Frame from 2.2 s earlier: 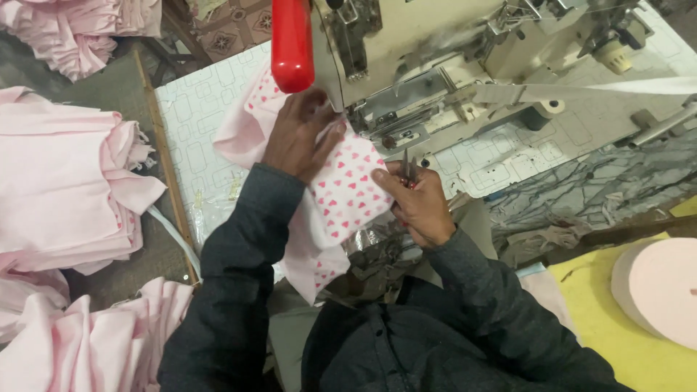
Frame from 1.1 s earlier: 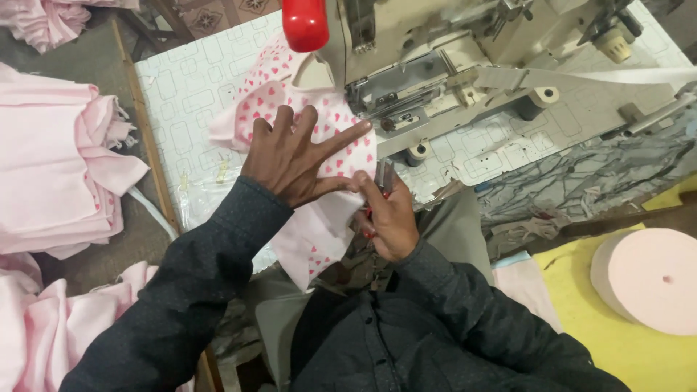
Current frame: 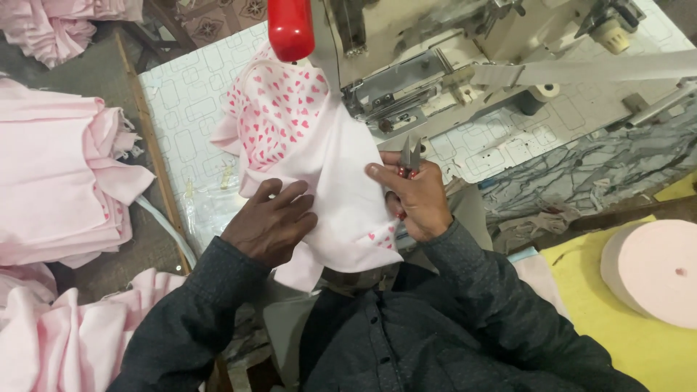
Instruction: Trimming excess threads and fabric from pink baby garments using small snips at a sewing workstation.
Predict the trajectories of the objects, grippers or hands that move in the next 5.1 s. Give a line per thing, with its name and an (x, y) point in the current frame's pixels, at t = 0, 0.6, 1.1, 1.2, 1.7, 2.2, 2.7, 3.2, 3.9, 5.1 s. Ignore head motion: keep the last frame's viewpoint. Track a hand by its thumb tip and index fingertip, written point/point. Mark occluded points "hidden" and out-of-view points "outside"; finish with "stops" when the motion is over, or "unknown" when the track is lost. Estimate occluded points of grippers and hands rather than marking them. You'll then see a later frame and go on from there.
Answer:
red-handled thread snips: (409, 163) (403, 170) (404, 170) (401, 169) (384, 171) (411, 149) (412, 140) (367, 195) hidden (269, 241)
pink baby garment with heart-print panels: (314, 158) (307, 145) (304, 133) (302, 133) (298, 151) (307, 152) (290, 139) (276, 147) (294, 147) (277, 153)
left hand: (300, 218)/(301, 224) (259, 179)/(283, 174) (280, 170)/(277, 164) (271, 173)/(274, 175) (259, 229)/(287, 228) (376, 244)/(385, 232) (366, 175)/(371, 172) (208, 167)/(209, 110) (238, 132)/(233, 118) (232, 246)/(218, 239)
right hand: (368, 168)/(375, 161) (365, 184)/(375, 174) (364, 185)/(377, 176) (363, 185)/(376, 178) (351, 163)/(357, 166) (371, 149)/(389, 151) (365, 145)/(397, 150) (330, 188)/(344, 189) (281, 211)/(261, 188) (262, 257)/(254, 231)

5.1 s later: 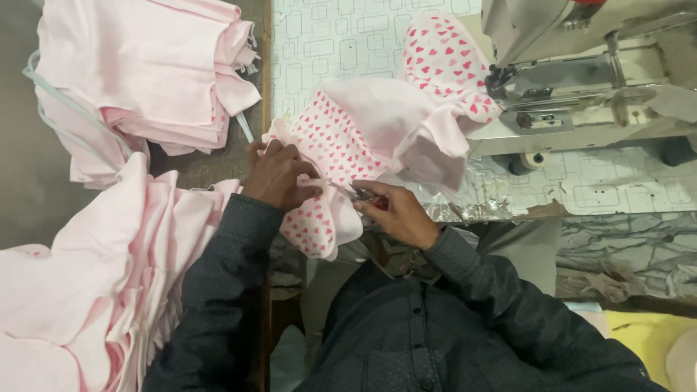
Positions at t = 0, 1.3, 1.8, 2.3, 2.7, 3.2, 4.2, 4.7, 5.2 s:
red-handled thread snips: (364, 195) (316, 186) (315, 190) (315, 194) (309, 195) (313, 193) (262, 189) (271, 156) (224, 67)
pink baby garment with heart-print panels: (401, 114) (392, 128) stops
pink baby garment with heart print and bound edges: (314, 218) (299, 211) (298, 212) (297, 214) (304, 214) (304, 216) (268, 208) (278, 210) (220, 246)
left hand: (318, 188)/(308, 177) (307, 194)/(301, 189) (303, 192)/(296, 187) (295, 194)/(290, 185) (303, 197)/(300, 187) (309, 201)/(304, 192) (283, 216)/(204, 207) (228, 199)/(209, 194) (82, 297)/(125, 266)
right hand: (354, 207)/(352, 181) (314, 194)/(311, 173) (316, 182)/(313, 168) (315, 208)/(314, 187) (309, 205)/(311, 187) (317, 198)/(317, 185) (255, 225)/(240, 201) (271, 171)/(270, 153) (226, 128)/(223, 121)

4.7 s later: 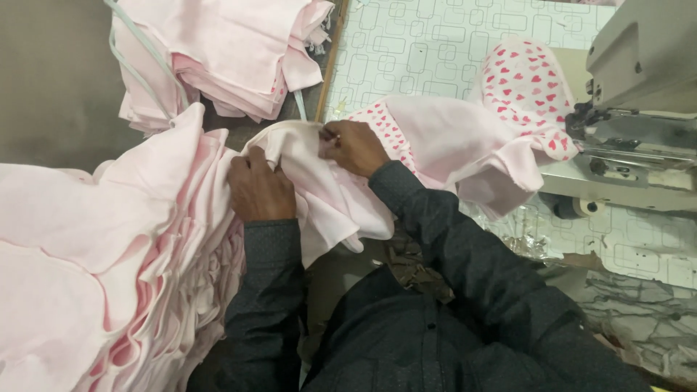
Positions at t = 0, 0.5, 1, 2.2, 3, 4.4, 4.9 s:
red-handled thread snips: (328, 136) (353, 36) hidden (547, 304) hidden (681, 222) (637, 213)
pink baby garment with heart-print panels: (466, 133) (466, 133) (466, 133) (473, 149) (497, 179) (545, 196) (505, 175)
pink baby garment with heart print and bound edges: (318, 191) (285, 212) outside (72, 235) hidden hidden hidden
left hand: (277, 169)/(261, 159) (174, 228)/(211, 208) unknown
right hand: (324, 151)/(326, 133) (330, 97)/(332, 89) (87, 92)/(2, 90) (523, 282)/(515, 269) (499, 238)/(490, 227) (618, 201)/(614, 195) (589, 187)/(602, 190)

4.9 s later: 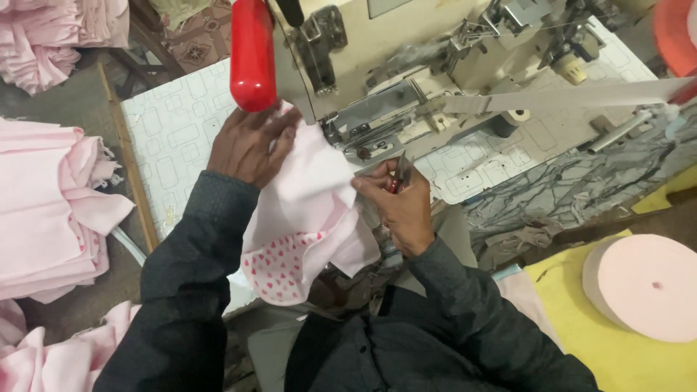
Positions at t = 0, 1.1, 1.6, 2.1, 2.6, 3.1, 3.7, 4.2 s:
red-handled thread snips: (399, 175) (376, 190) (423, 196) (410, 184) (371, 225) (383, 198) (368, 192) (332, 247)
pink baby garment with heart-print panels: (305, 201) (311, 196) (319, 209) (308, 180) (308, 169) (299, 172) (265, 160) (224, 141)
left hand: (287, 129)/(294, 115) (334, 240)/(322, 203) (331, 240)/(329, 214) (316, 164)/(276, 129) (299, 180)/(309, 154) (330, 212)/(336, 154) (307, 178)/(314, 151) (254, 130)/(229, 92)
right hand: (355, 179)/(371, 172) (354, 200)/(377, 176) (390, 207)/(386, 215) (369, 188)/(371, 183) (370, 193)/(344, 200) (347, 192)/(346, 201) (334, 185)/(336, 187) (305, 254)/(298, 258)

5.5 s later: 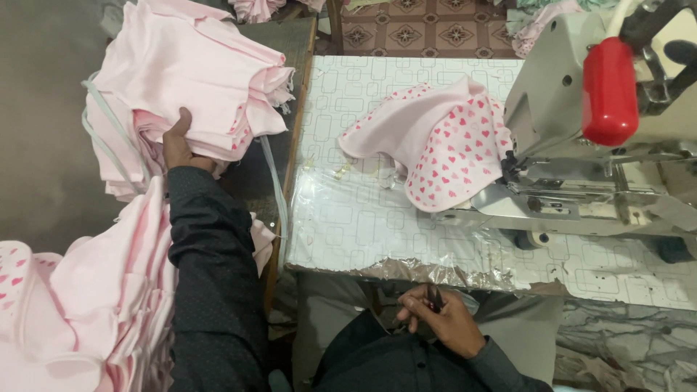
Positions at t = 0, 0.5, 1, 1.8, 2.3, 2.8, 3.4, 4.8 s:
red-handled thread snips: (432, 298) (427, 300) (446, 286) (348, 167) (382, 243) (406, 300) (359, 256) (319, 253)
stack of pink garment pieces: (196, 82) (188, 61) (227, 50) (292, 93) (306, 157) (298, 162) stops
left hand: (185, 105)/(200, 104) (157, 73)/(162, 64) (168, 38)/(164, 23) (299, 39)/(286, 21) (407, 210)/(394, 177) (334, 260)/(306, 252) (320, 261)/(321, 259) (310, 264)/(309, 259)
right hand: (408, 300)/(400, 303) (403, 303)/(396, 305) (420, 282)/(410, 276) (310, 170)/(321, 110) (362, 265)/(351, 260) (395, 316)/(391, 289) (356, 263)/(345, 240) (324, 249)/(311, 241)

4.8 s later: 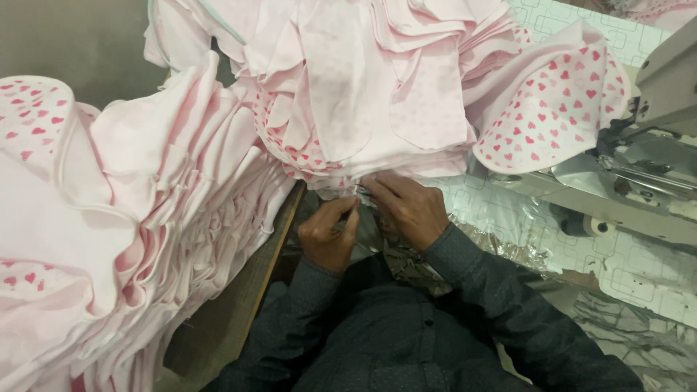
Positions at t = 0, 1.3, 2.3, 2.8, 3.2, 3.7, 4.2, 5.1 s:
red-handled thread snips: (367, 194) hidden (369, 194) (359, 132) (363, 155) (394, 218) (360, 184) (343, 178)
left hand: (353, 203)/(355, 197) (368, 224)/(359, 215) (348, 209)/(333, 203) (366, 198)/(340, 194) (358, 184)/(363, 191) (344, 194)/(353, 206) (343, 195)/(352, 211) (338, 202)/(346, 217)
right hand: (373, 191)/(362, 178) (367, 185)/(361, 176) (381, 193)/(362, 177) (341, 151)/(341, 140) (346, 172)/(347, 157) (396, 225)/(382, 211) (371, 186)/(358, 181) (341, 182)/(345, 176)

